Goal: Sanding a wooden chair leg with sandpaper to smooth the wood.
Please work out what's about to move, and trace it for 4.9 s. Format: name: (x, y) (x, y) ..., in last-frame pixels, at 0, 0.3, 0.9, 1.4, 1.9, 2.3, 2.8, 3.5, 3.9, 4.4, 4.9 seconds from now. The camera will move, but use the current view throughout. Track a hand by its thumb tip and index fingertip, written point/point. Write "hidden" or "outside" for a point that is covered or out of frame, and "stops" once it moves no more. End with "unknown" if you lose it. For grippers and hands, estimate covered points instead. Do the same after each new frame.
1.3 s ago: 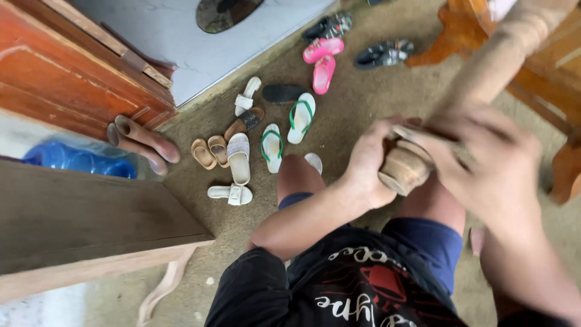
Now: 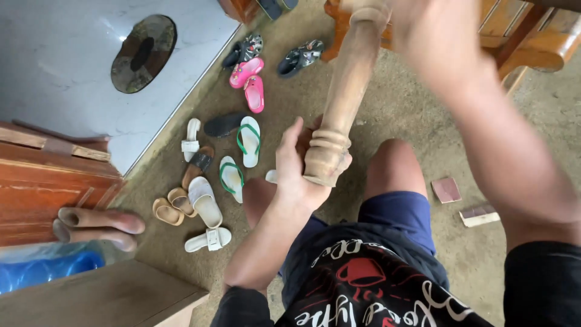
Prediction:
folded gray sandpaper: hidden (364, 36) (337, 129) (344, 132) (386, 60) (368, 114) (366, 101) (425, 75) (429, 90) (357, 30) (364, 9)
left hand: (298, 116)/(314, 123) (303, 116)/(318, 126) (319, 112)/(321, 125) (324, 116)/(323, 134) (344, 71)/(339, 50) (358, 59)/(341, 28) (361, 54)/(340, 23) (337, 121)/(343, 133) (334, 110)/(338, 128) (314, 105)/(343, 125) (313, 101)/(348, 128)
right hand: (382, 36)/(353, 29) (365, 55)/(349, 56) (353, 136)/(341, 120) (362, 122)/(357, 103) (381, 84)/(380, 63) (368, 107)/(355, 88) (360, 109)/(340, 98) (434, 89)/(415, 77) (425, 93)/(431, 82) (387, 65)/(357, 47) (368, 55)/(357, 25)

